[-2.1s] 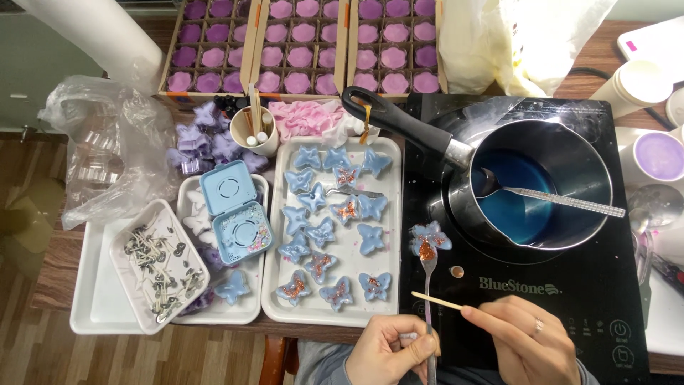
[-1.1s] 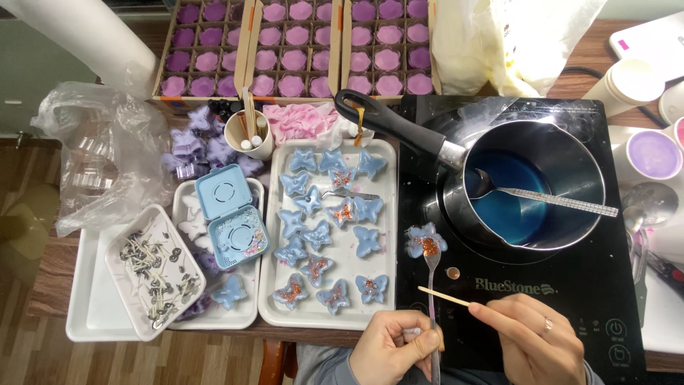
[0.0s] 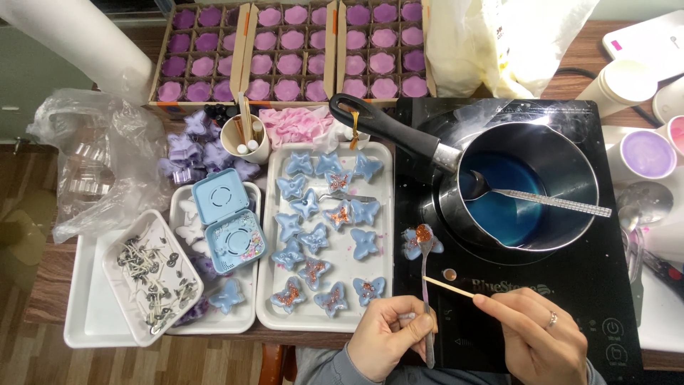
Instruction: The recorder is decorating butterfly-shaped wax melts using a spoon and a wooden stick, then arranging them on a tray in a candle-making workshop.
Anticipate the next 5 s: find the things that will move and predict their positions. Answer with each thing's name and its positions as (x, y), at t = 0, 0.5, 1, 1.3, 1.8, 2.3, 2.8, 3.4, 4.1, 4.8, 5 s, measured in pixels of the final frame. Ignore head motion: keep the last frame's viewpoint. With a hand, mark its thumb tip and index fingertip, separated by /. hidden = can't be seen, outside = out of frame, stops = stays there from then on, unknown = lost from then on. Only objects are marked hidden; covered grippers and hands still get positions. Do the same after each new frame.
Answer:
small metal spoon with glitter: (425, 287) (429, 289) (428, 290) (431, 294) (431, 290) (430, 289) (442, 294) (453, 301) (481, 291) (448, 291) (440, 291)
flat wooden stick: (460, 291) (465, 289) (462, 294) (463, 297) (465, 293) (482, 292) (484, 289) (459, 295) (485, 281) (451, 281) (443, 281)
blue butterfly wax melt: (419, 243) (419, 243) (419, 243) (419, 243) (419, 243) (419, 243) (419, 243) (419, 243) (419, 243) (351, 262) (335, 268)
left hand: (430, 317)/(431, 330) (434, 320)/(436, 332) (432, 320)/(432, 335) (435, 328)/(436, 341) (435, 321)/(437, 334) (435, 322)/(436, 336) (451, 337)/(446, 344) (466, 348)/(455, 353) (425, 271)/(397, 224) (354, 278)/(337, 247) (338, 285)/(324, 253)
right hand: (500, 305)/(483, 295) (504, 302)/(487, 290) (503, 306)/(483, 294) (507, 308)/(490, 297) (506, 306)/(488, 294) (512, 304)/(507, 297) (472, 316)/(475, 298) (462, 319)/(467, 311) (488, 307)/(494, 299) (455, 307)/(460, 299) (449, 307)/(453, 297)

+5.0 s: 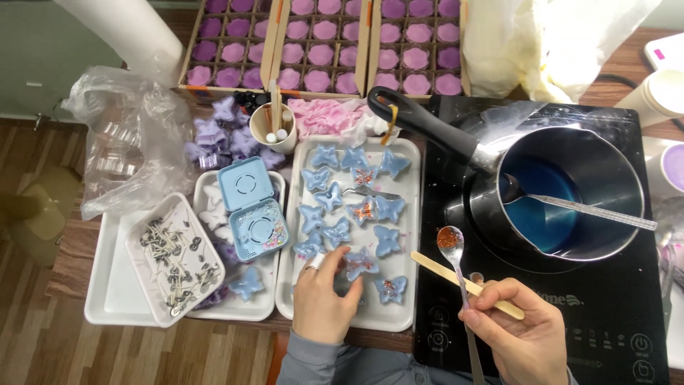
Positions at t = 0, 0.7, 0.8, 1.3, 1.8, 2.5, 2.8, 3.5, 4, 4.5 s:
small metal spoon with glitter: (464, 294) (459, 294) (459, 293) (453, 295) (455, 295) (503, 291) (508, 294) (478, 298) (464, 300) (464, 297)
flat wooden stick: (467, 284) (462, 285) (462, 284) (456, 286) (458, 287) (507, 285) (512, 287) (485, 290) (527, 288) (500, 296)
blue butterfly wax melt: (387, 241) (387, 241) (387, 241) (387, 241) (394, 243) (439, 249) (448, 242) stops
left hand: (359, 281)/(346, 248) (365, 273)/(354, 240) (364, 272)/(354, 240) (384, 268)/(363, 234) (392, 257)/(381, 224) (439, 265)/(429, 229) (447, 267)/(438, 217) (491, 353)/(491, 355) (475, 351)/(475, 356) (476, 345)/(476, 353)
right hand: (472, 311)/(477, 301) (467, 311)/(473, 302) (465, 310)/(471, 302) (457, 310)/(464, 305) (460, 313)/(469, 306) (507, 313)/(518, 307) (511, 314)/(522, 308) (482, 313)/(489, 307) (548, 309)/(535, 293) (528, 312)/(522, 297)

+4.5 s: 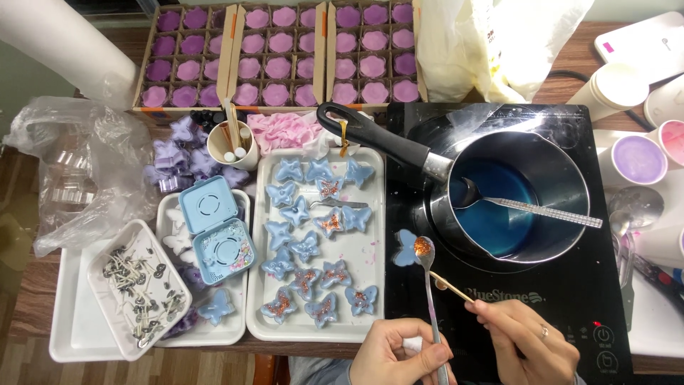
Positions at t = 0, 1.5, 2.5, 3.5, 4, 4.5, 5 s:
flat wooden stick: (465, 296) (458, 301) (463, 292) (448, 292) (459, 296) (461, 300) (455, 305)
left hand: (444, 348)/(444, 355) (438, 352)/(439, 359) (434, 346)/(435, 355) (427, 337)/(429, 346) (432, 343)/(432, 353) (435, 352)/(434, 362) (431, 362)/(431, 367)
right hand: (492, 310)/(485, 296) (493, 313)/(479, 302) (497, 304)/(485, 295) (485, 306)/(470, 295) (496, 309)/(480, 296) (499, 311)/(481, 301) (498, 315)/(478, 303)

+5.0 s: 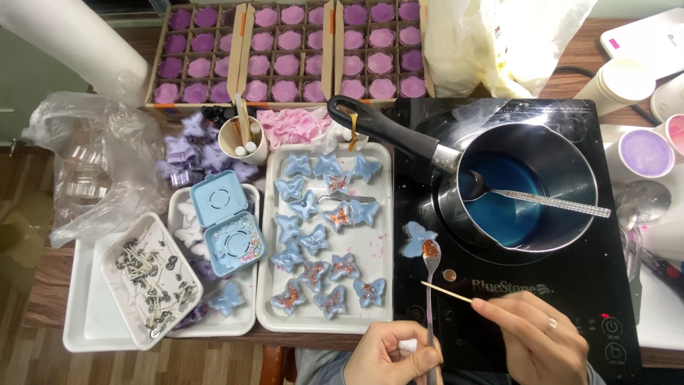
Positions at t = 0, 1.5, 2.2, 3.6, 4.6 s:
small metal spoon with glitter: (430, 303) (430, 302) (434, 297) (420, 284) (431, 292)
flat wooden stick: (460, 296) (460, 297) (465, 292) (446, 289) (460, 294)
left hand: (436, 353)/(436, 359) (437, 352)/(436, 358) (439, 347)/(438, 356) (427, 326)/(426, 334) (437, 336)/(437, 347)
right hand: (502, 306)/(483, 294) (499, 307)/(482, 295) (504, 304)/(488, 292) (486, 300)/(468, 288) (501, 306)/(483, 293)

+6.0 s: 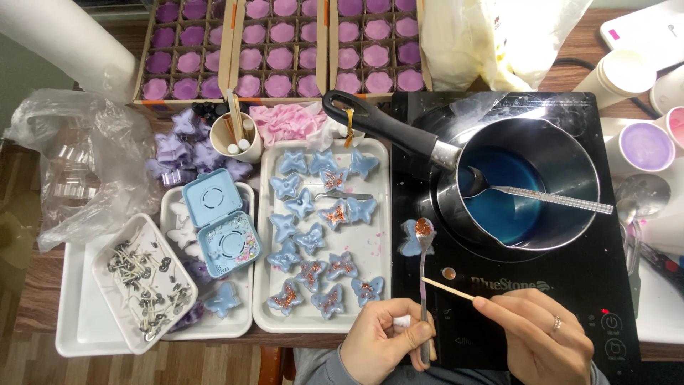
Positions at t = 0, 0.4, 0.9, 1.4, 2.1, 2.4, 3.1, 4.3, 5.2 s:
small metal spoon with glitter: (422, 284) (427, 289) (428, 294) (431, 291) (424, 287) (421, 287) (427, 292) (452, 295) (470, 293)
flat wooden stick: (461, 294) (462, 293) (458, 292) (466, 288) (457, 289) (455, 292) (459, 293) (503, 283) (489, 279)
left hand: (430, 325)/(429, 335) (434, 333)/(434, 344) (434, 340)/(433, 351) (437, 335)/(439, 346) (430, 328)/(433, 338) (428, 330)/(431, 339) (434, 340)/(431, 351) (454, 351)/(447, 355) (491, 368)/(475, 363)
right hand: (503, 304)/(485, 293) (506, 304)/(489, 293) (501, 306)/(481, 291) (508, 303)/(489, 289) (499, 302)/(479, 289) (497, 304)/(476, 289) (505, 306)/(483, 293) (483, 314)/(490, 292) (480, 313)/(486, 299)

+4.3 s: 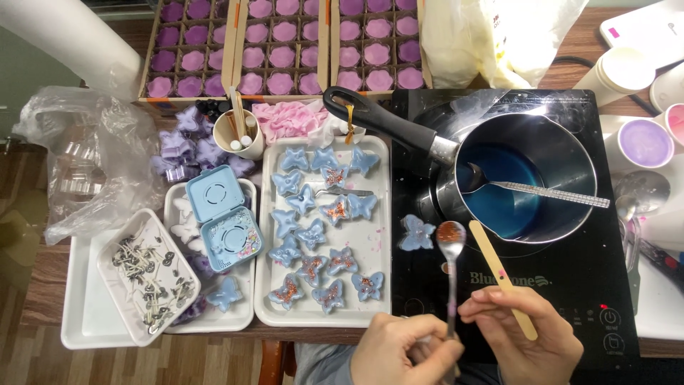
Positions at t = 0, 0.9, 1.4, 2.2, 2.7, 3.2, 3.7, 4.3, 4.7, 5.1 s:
small metal spoon with glitter: (452, 291) (470, 290) (480, 283) (471, 288) (460, 295) (449, 299) (446, 296) stops
flat wooden stick: (502, 280) (489, 276) (499, 270) (490, 273) (482, 283) (483, 274) (467, 279) stops
left hand: (454, 347)/(447, 351) (490, 363)/(475, 358) (429, 263)/(388, 216) (419, 259)/(405, 200) (479, 359)/(485, 356) (470, 358)/(470, 362) (468, 354)/(471, 358) (466, 357)/(467, 362) stops
right hand: (483, 311)/(490, 288) (480, 310)/(486, 296) (489, 301)/(496, 287) (478, 306)/(485, 291) (468, 309)/(475, 298) (506, 298)/(495, 286) (496, 295)/(486, 278) (504, 293)/(488, 278) stops

